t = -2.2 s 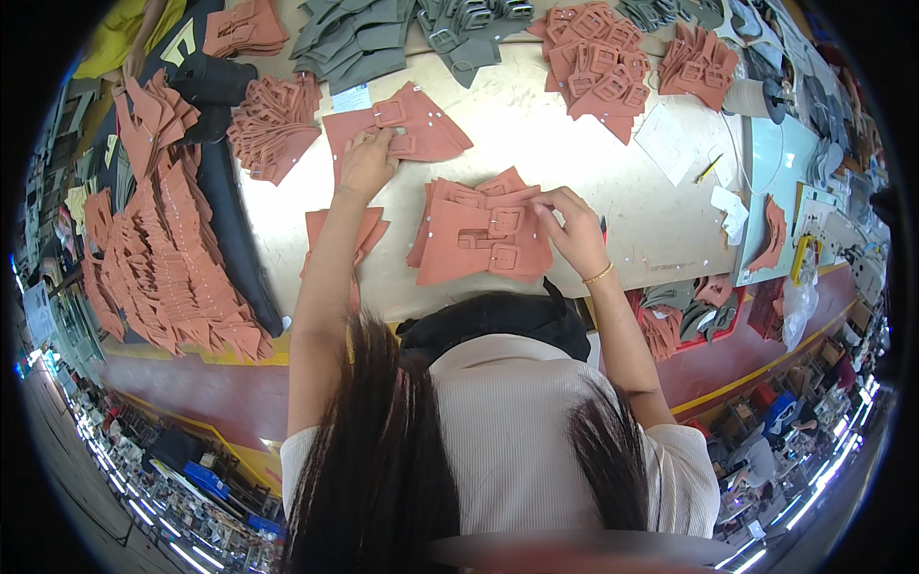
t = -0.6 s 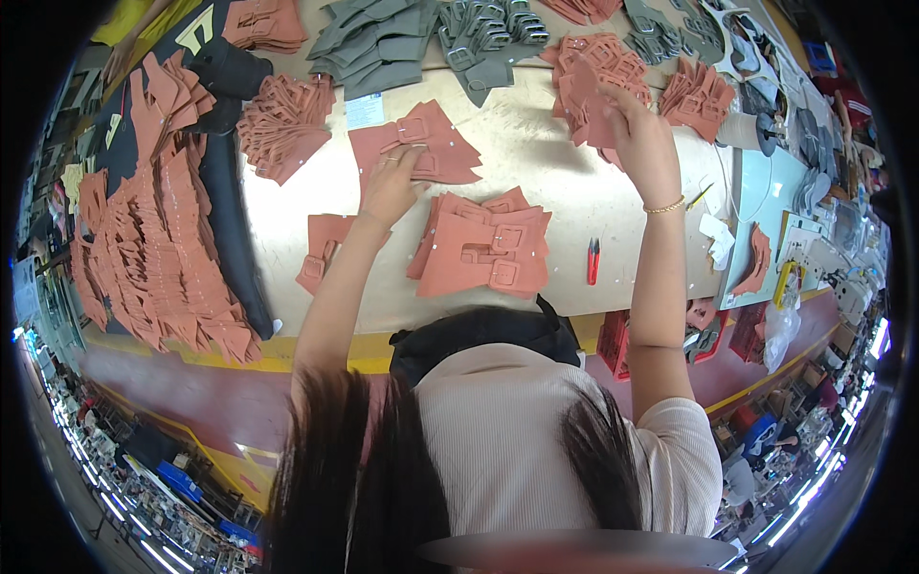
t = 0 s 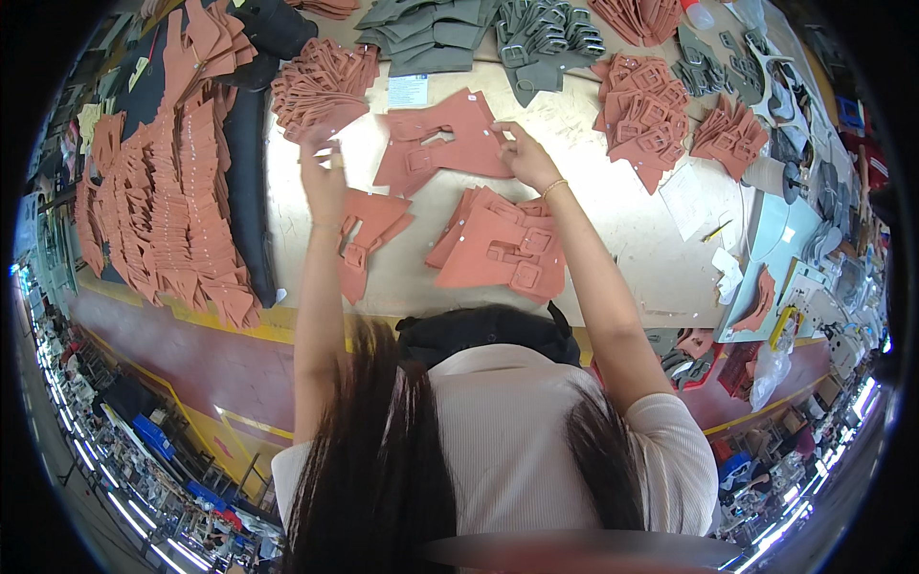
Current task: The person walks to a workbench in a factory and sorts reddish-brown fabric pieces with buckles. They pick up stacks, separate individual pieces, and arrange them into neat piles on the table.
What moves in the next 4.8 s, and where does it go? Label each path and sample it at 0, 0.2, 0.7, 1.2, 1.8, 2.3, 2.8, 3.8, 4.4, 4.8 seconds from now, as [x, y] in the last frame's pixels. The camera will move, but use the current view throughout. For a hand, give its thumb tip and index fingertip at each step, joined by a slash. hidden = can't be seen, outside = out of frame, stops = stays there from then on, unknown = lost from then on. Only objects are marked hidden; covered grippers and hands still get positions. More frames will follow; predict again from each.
reddish-brown buckled fabric pieces (pair): [442, 139] [447, 137] [455, 134] [466, 130] [539, 113] [568, 268] [564, 327] [566, 322] [624, 185] [610, 188]
left hand: [338, 145]/[323, 125] [416, 166]/[408, 136] [446, 172]/[453, 138] [441, 141]/[449, 117] [499, 125]/[512, 95] [530, 243]/[606, 220] [547, 316]/[624, 279] [543, 343]/[561, 310] [497, 274]/[494, 247] [457, 161]/[457, 140]
right hand: [504, 154]/[495, 130] [508, 155]/[496, 130] [508, 157]/[500, 130] [524, 111]/[496, 139] [655, 147]/[594, 122] [723, 302]/[703, 255] [708, 345]/[695, 302] [588, 324]/[590, 283] [658, 232]/[663, 216] [633, 220]/[635, 211]

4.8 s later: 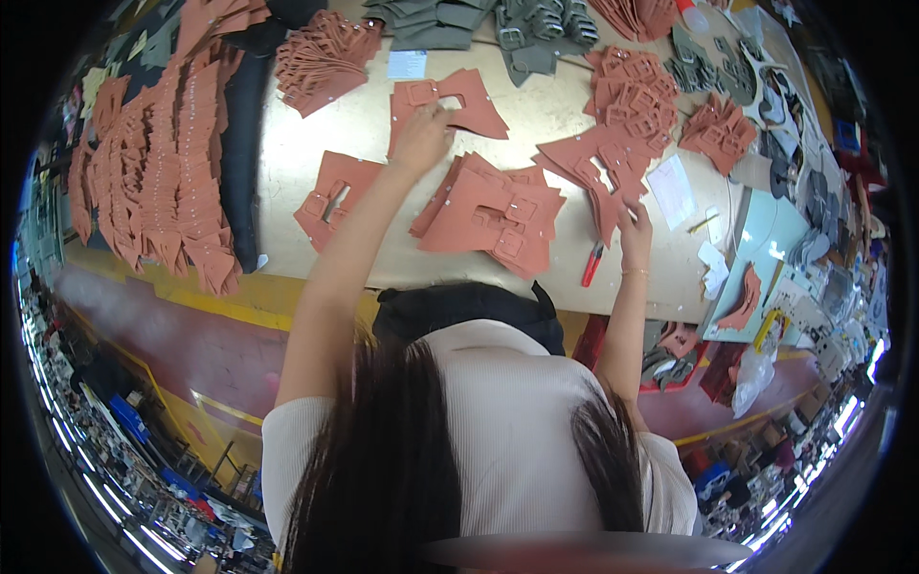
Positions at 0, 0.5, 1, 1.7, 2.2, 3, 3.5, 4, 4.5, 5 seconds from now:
reddish-brown buckled fabric piece: [445, 108] [450, 105] [367, 44] [480, 100] [527, 206] [517, 209] [467, 185] [385, 143] [407, 161] [397, 156]
reddish-brown buckled fabric piece: [491, 217] [491, 217] [491, 217] [491, 217] [491, 217] [491, 217] [491, 217] [493, 217] [493, 227] [462, 281]
left hand: [449, 135]/[450, 114] [450, 127]/[455, 107] [380, 50]/[377, 42] [498, 137]/[496, 104] [518, 253]/[527, 223] [500, 247]/[515, 226] [475, 185]/[486, 172] [351, 127]/[389, 120] [362, 130]/[405, 128] [349, 128]/[400, 122]
right hand: [620, 205]/[622, 197] [551, 216]/[561, 193] [539, 227]/[553, 198] [540, 228]/[547, 210] [555, 214]/[553, 200] [546, 219]/[547, 203] [551, 210]/[540, 205] [566, 207]/[541, 207] [545, 226]/[539, 208] [508, 226]/[499, 219]

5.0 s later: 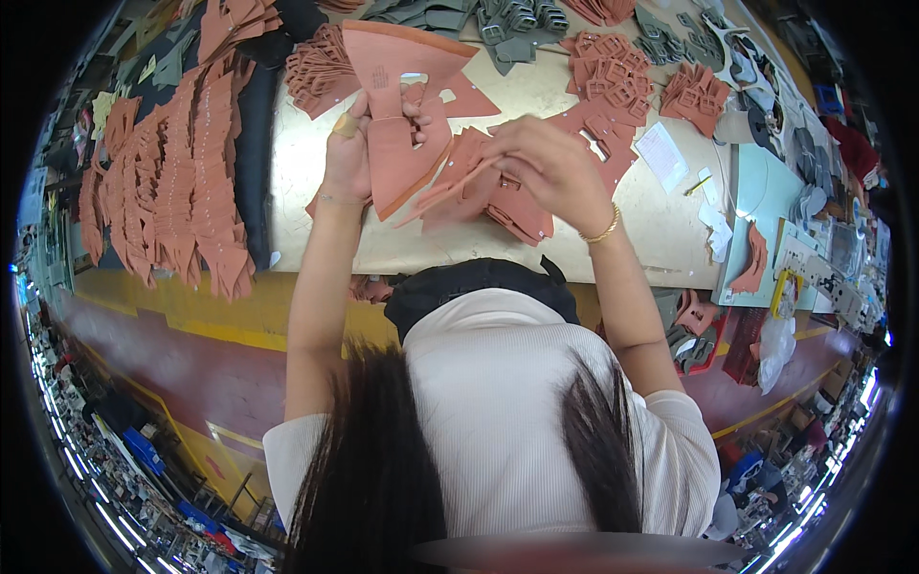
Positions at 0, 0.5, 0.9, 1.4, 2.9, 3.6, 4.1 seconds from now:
reddish-brown buckled fabric piece: [402, 115] [419, 97] [436, 80] [390, 99] [421, 38] [577, 138] [563, 142]
reddish-brown buckled fabric piece: [467, 179] [460, 145] [464, 140] [542, 140] [563, 138] [570, 72] [566, 63]
left hand: [359, 97]/[403, 89] [406, 104]/[466, 107] [433, 101]/[471, 92] [350, 79]/[403, 70] [412, 82]/[362, 23] [523, 178]/[515, 119] [421, 123]/[411, 91]
right hand: [505, 158]/[496, 149] [524, 94]/[523, 78] [528, 111]/[538, 79] [576, 143]/[544, 100] [587, 150]/[564, 99] [616, 145]/[573, 106] [616, 139]/[574, 96]

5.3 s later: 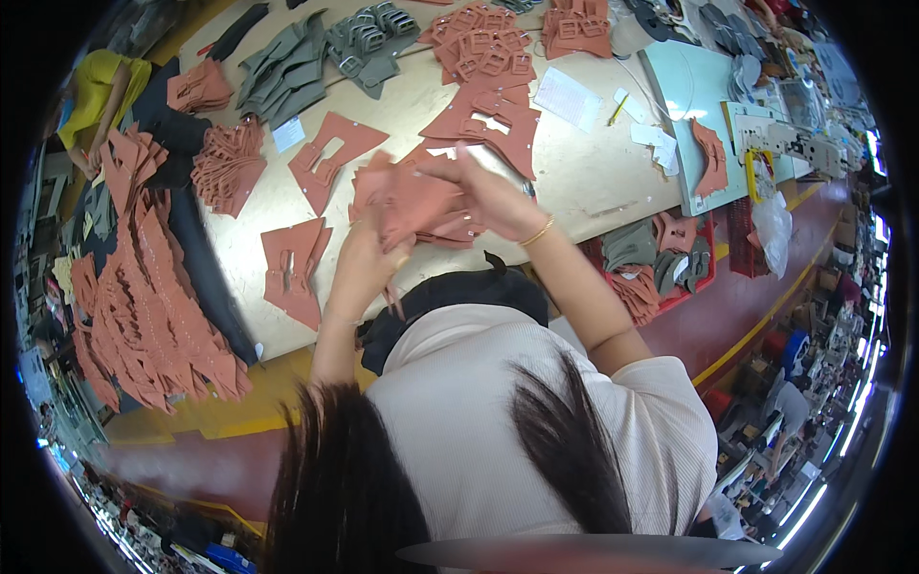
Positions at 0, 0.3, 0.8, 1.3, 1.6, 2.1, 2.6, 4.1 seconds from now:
reddish-brown buckled fabric piece: [409, 204] [410, 201] [475, 75] [488, 122] [466, 128] stops
reddish-brown buckled fabric piece: [416, 212] [422, 215] [484, 83] [498, 128] hidden hidden hidden hidden
reddish-brown buckled fabric piece: [369, 241] [369, 241] [369, 241] [369, 241] [382, 209] [395, 210] [400, 211] [503, 167]
left hand: [403, 241]/[389, 209] [419, 248]/[421, 208] [333, 228]/[321, 212] [348, 219]/[362, 219] [342, 220]/[363, 223] [347, 237]/[365, 232] [346, 238]/[361, 232] [360, 255]/[362, 237]
right hand: [457, 148]/[419, 173] [450, 203]/[439, 204] [532, 106]/[525, 95] [533, 142]/[541, 131] [473, 184]/[467, 182] [476, 190]/[462, 185] [468, 189]/[460, 184] [511, 144]/[508, 135]

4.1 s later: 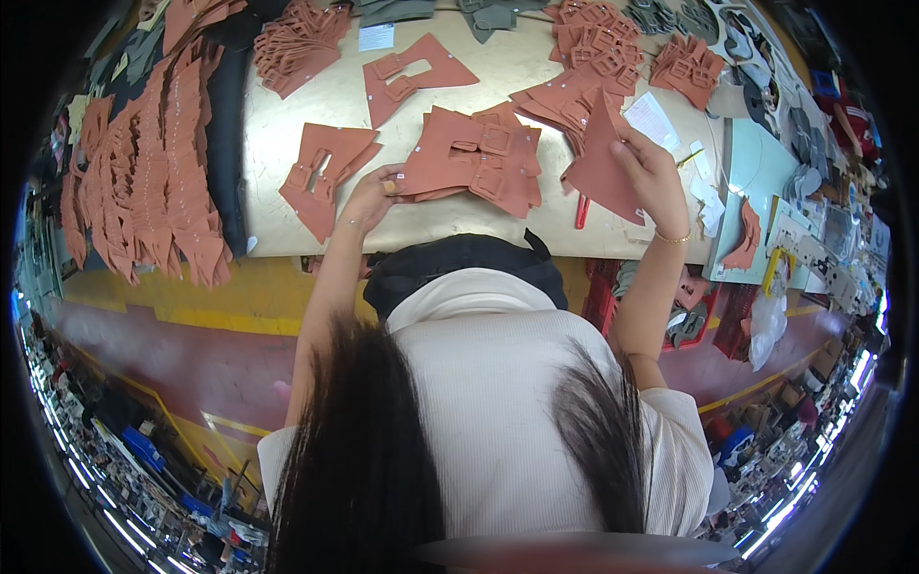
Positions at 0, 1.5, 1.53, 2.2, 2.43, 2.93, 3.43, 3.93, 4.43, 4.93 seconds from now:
reddish-brown buckled fabric piece: [606, 161] [573, 110] stops
reddish-brown buckled fabric piece: [462, 155] [473, 154] [472, 153] [475, 163] [491, 169] [557, 176] [552, 180] [547, 180] [549, 180] [488, 169]
reddish-brown buckled fabric piece: [324, 172] [324, 172] [324, 172] [324, 172] [324, 172] [324, 172] [309, 152] [282, 138] [324, 173] [307, 187]
left hand: [400, 183]/[408, 166] [412, 174]/[413, 172] [412, 173]/[414, 172] [467, 174]/[472, 182] [477, 177]/[490, 188] [380, 184]/[361, 176] [306, 166]/[311, 166] [295, 155]/[286, 141] [343, 196]/[326, 167] [391, 161]/[434, 181]
right hand: [613, 144]/[610, 135] [525, 168]/[527, 159] [522, 168]/[529, 154] [492, 190]/[492, 152] [522, 172]/[515, 148] [556, 163]/[547, 143] [554, 162]/[544, 143] [550, 162]/[541, 142] [547, 161]/[540, 143] [512, 182]/[511, 156]

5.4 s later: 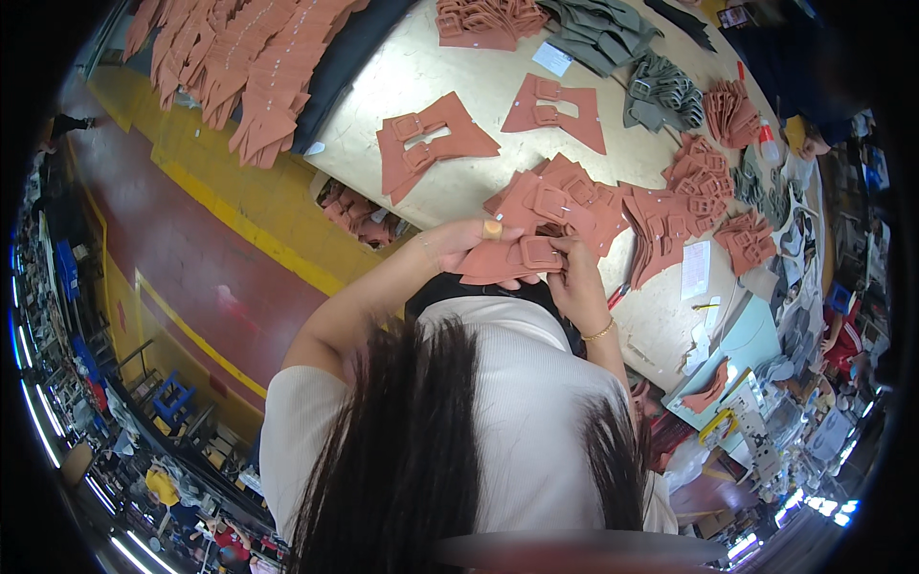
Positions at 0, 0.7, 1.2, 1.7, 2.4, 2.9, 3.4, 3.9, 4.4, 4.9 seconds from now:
reddish-brown buckled fabric piece: [520, 244] [426, 136] stops
reddish-brown buckled fabric piece: [572, 197] [599, 212] [595, 215] [580, 207] [579, 207] [582, 209] [586, 217] [588, 218] [599, 220] [720, 229]
left hand: [520, 226]/[538, 236] [401, 160]/[394, 153] [389, 163]/[377, 159] [464, 196]/[469, 177] [494, 190]/[499, 196] [504, 190]/[501, 196] [495, 188]/[493, 194] [496, 187]/[496, 192] [496, 178]/[497, 185] [493, 182]/[495, 200]
right hand: [547, 267]/[555, 241] [595, 260]/[597, 251] [595, 256]/[597, 247] [546, 231]/[569, 209] [546, 231]/[567, 207] [545, 233]/[568, 207] [528, 247]/[534, 229] [532, 241]/[538, 230] [537, 223]/[562, 202] [677, 235]/[696, 220]

